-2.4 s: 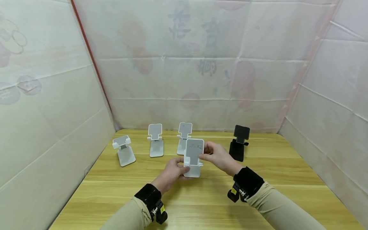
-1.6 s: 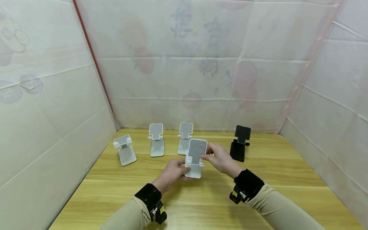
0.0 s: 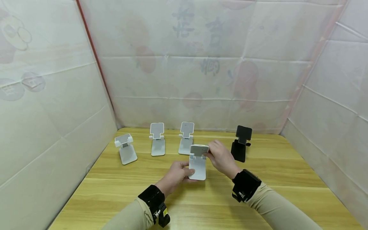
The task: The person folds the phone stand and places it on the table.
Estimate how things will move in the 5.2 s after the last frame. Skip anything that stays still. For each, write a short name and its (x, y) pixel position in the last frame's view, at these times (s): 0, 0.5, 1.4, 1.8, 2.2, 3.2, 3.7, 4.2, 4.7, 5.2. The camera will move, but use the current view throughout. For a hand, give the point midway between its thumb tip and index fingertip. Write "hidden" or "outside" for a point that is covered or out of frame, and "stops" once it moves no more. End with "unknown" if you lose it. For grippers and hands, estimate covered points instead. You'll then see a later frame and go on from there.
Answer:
left hand: (193, 169) (194, 168) (190, 168) (190, 168) (189, 167) (190, 163) (188, 160) stops
right hand: (202, 154) (203, 155) (201, 153) (201, 154) (202, 156) (202, 160) (203, 162) (201, 164) (198, 169) (198, 161)

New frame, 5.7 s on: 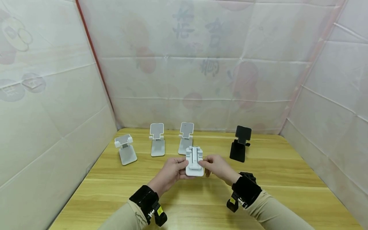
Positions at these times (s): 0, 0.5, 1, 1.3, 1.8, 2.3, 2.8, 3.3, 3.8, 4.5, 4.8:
white folding phone stand: (194, 161) (196, 165) (198, 168) (201, 174) (204, 177) (204, 178) stops
left hand: (188, 162) (190, 165) (187, 168) (183, 171) (174, 174) (168, 181) (168, 182) unknown
right hand: (198, 166) (200, 170) (202, 173) (205, 178) (207, 181) (208, 183) (208, 185) (209, 184) (209, 174) (206, 153) (202, 148)

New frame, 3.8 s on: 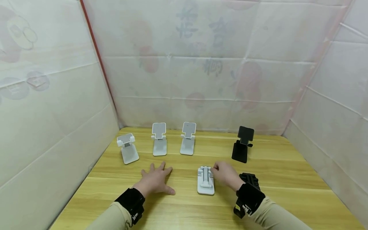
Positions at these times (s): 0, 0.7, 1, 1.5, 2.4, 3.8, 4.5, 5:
white folding phone stand: (188, 139) (188, 139) (188, 139) (188, 139) (188, 138) (200, 144) (205, 147) (208, 149)
right hand: (211, 174) (208, 153) (204, 148) (194, 147) (183, 146) (203, 146) (209, 147) (212, 149)

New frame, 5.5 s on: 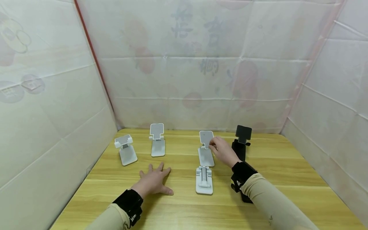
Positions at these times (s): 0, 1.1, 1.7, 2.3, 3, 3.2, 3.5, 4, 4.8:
white folding phone stand: (206, 149) (206, 149) (207, 150) (206, 143) (195, 142) (191, 144) (190, 145) (189, 146) (193, 149)
right hand: (207, 148) (210, 140) (209, 145) (207, 139) (195, 138) (193, 139) (192, 140) (192, 143) (199, 149)

